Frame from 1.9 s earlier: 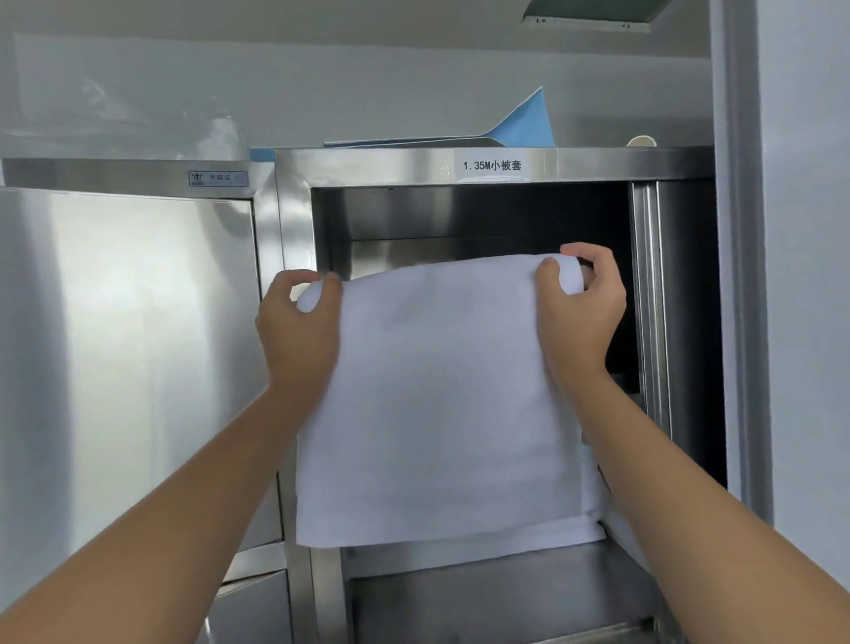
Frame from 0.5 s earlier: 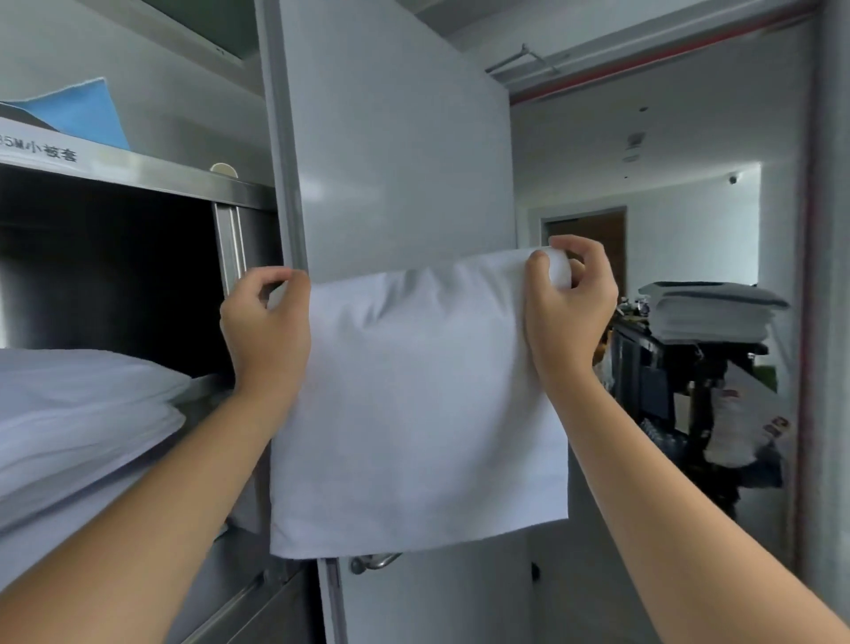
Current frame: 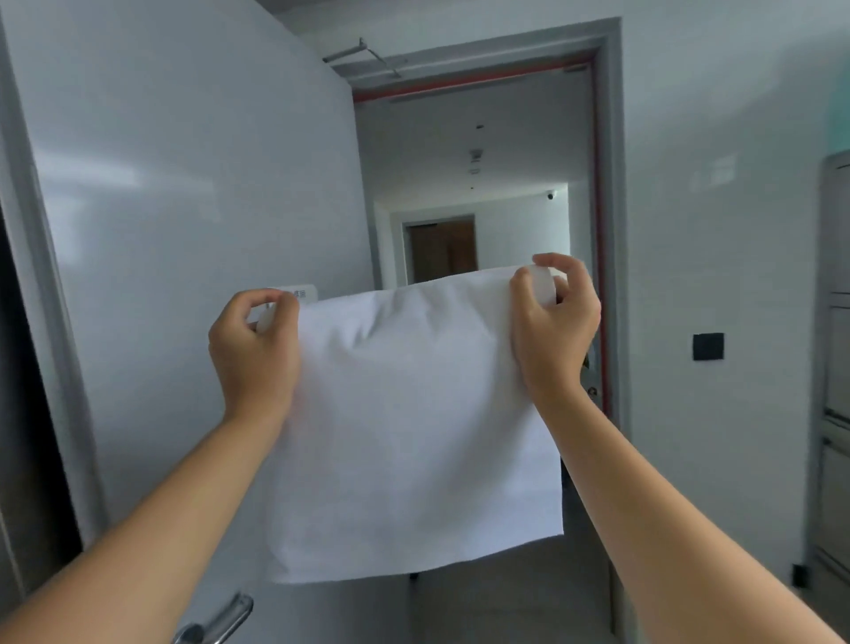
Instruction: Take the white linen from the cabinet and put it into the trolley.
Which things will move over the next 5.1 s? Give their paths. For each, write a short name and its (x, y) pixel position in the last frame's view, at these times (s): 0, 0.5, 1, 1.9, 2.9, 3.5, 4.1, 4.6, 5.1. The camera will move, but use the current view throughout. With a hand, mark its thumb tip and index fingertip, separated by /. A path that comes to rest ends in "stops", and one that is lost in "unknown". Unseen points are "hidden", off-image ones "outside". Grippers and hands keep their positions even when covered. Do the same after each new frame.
folded white linen: (414, 418) (520, 422) outside hidden hidden hidden hidden hidden hidden
left hand: (284, 298)/(289, 295) (434, 296)/(441, 293) (686, 308)/(690, 312) unknown
right hand: (526, 271)/(531, 262) (679, 295)/(689, 287) outside unknown

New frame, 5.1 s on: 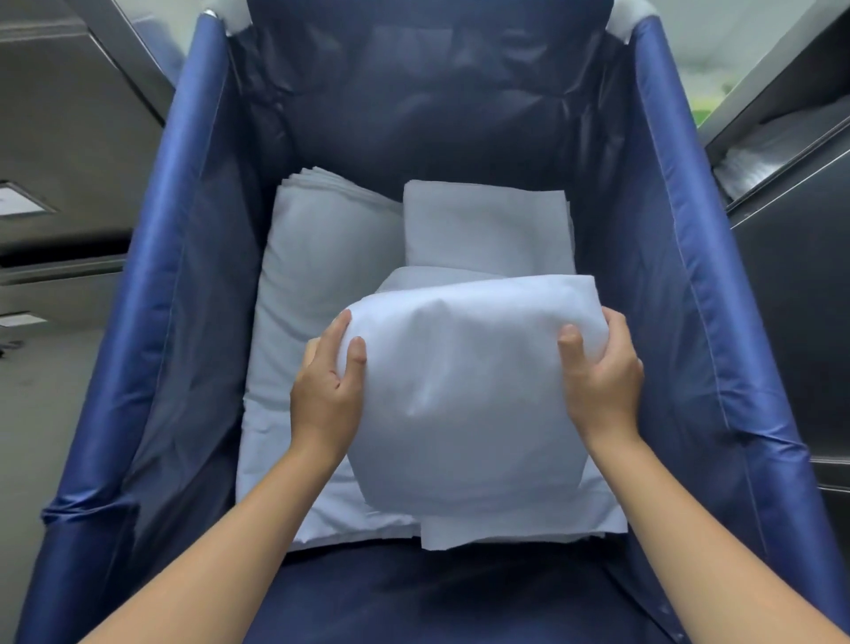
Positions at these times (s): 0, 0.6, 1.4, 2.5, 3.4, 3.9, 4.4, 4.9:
folded white linen: (467, 385) (468, 378) (474, 354) (478, 335) (508, 368) (495, 359) (512, 360) (512, 360)
left hand: (354, 337)/(346, 309) (355, 282)/(359, 303) (400, 272)/(391, 278) (417, 293)/(406, 315) (444, 409)/(443, 438) (490, 373)/(427, 329) (478, 355)/(445, 314) (450, 139)/(470, 168)
right hand: (571, 324)/(581, 309) (558, 278)/(536, 303) (556, 272)/(558, 254) (545, 303)/(570, 299) (597, 395)/(617, 425) (529, 369)/(564, 329) (527, 328)/(541, 315) (638, 125)/(592, 141)

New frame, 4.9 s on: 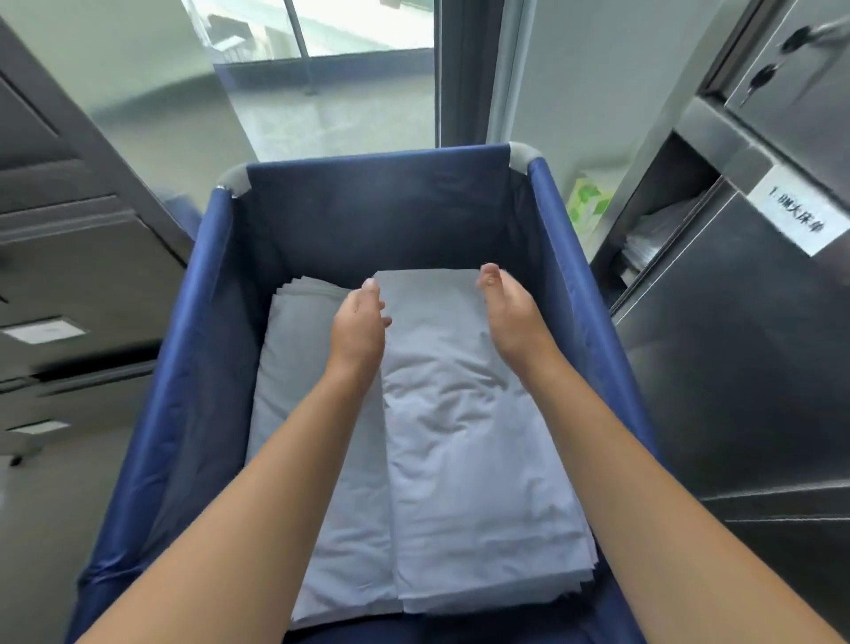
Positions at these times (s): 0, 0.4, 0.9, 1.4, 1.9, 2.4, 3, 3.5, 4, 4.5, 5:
left hand: (372, 280)/(391, 293) (153, 11)/(276, 84) unknown
right hand: (483, 264)/(469, 269) outside/(468, 39) unknown

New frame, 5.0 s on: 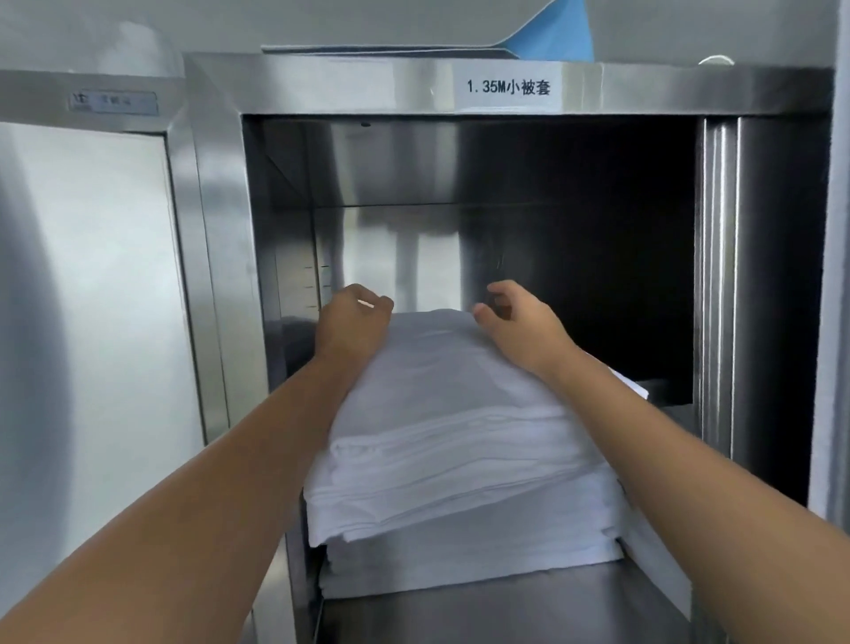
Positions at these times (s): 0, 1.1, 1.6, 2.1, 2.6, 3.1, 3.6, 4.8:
folded white linen: (452, 405) (450, 390) (451, 401) (458, 409) (452, 419) (481, 392) (555, 416) hidden
left hand: (382, 300)/(383, 306) (361, 317)/(323, 311) (363, 306)/(329, 307) (374, 313)/(347, 327) (365, 307)/(344, 318) (355, 209)/(336, 242) (336, 162)/(304, 210) outside
right hand: (474, 303)/(488, 287) (503, 317)/(523, 333) (513, 308)/(543, 324) (502, 321)/(530, 328) (503, 294)/(527, 315) (596, 229)/(612, 278) (706, 182)/(721, 250) unknown

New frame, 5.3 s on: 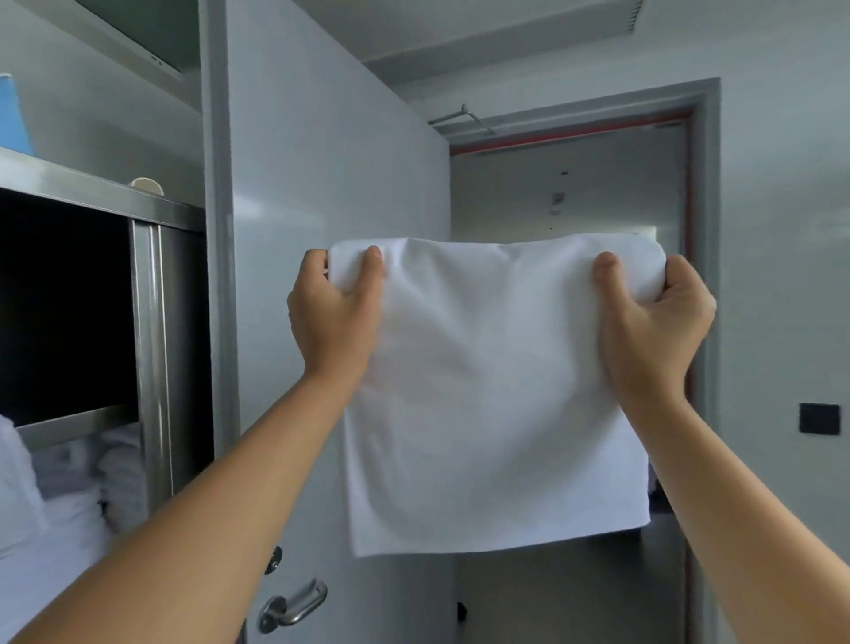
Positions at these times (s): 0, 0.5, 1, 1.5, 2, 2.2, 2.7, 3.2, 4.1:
folded white linen: (494, 392) (600, 407) (730, 451) outside hidden hidden hidden hidden hidden
left hand: (369, 247)/(347, 280) (484, 272)/(466, 301) (619, 295)/(599, 318) outside outside unknown
right hand: (606, 256)/(655, 305) (732, 275)/(801, 327) outside unknown

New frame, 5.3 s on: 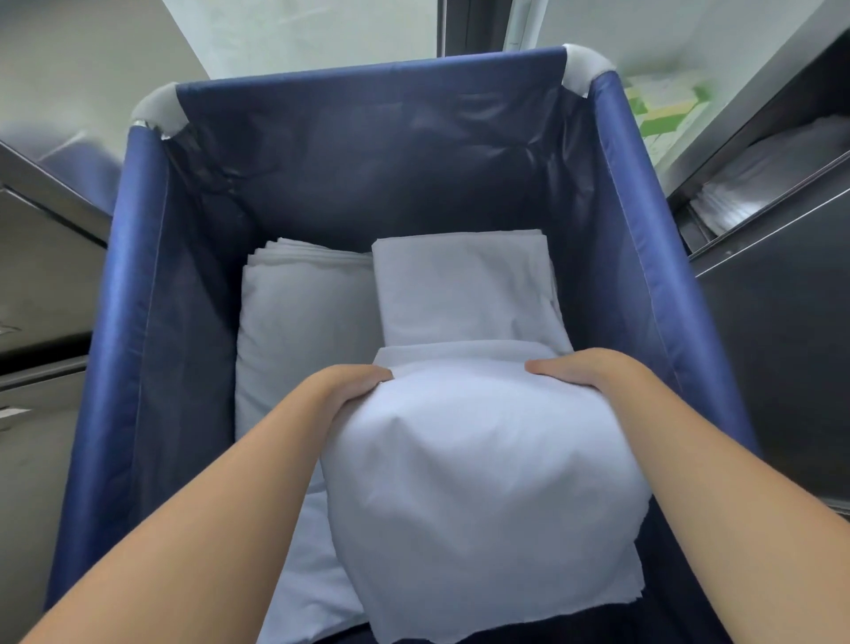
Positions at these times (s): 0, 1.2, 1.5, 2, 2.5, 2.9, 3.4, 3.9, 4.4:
folded white linen: (481, 478) (455, 415) (452, 409) (451, 425) (319, 416) (302, 398) (315, 395) (320, 388) (324, 401)
left hand: (393, 386)/(387, 401) (384, 340)/(373, 335) (385, 341)/(369, 342) (372, 343)/(367, 355) (234, 334)/(214, 362) (241, 307)/(222, 331) (238, 324)/(231, 344) (256, 314)/(227, 317) (287, 342)/(229, 320)
right hand: (521, 365)/(559, 369) (502, 341)/(533, 317) (501, 351)/(535, 344) (508, 358)/(530, 356) (371, 342)/(394, 340) (338, 312)/(353, 315) (365, 329)/(375, 323) (367, 337)/(389, 310) (338, 379)/(349, 342)

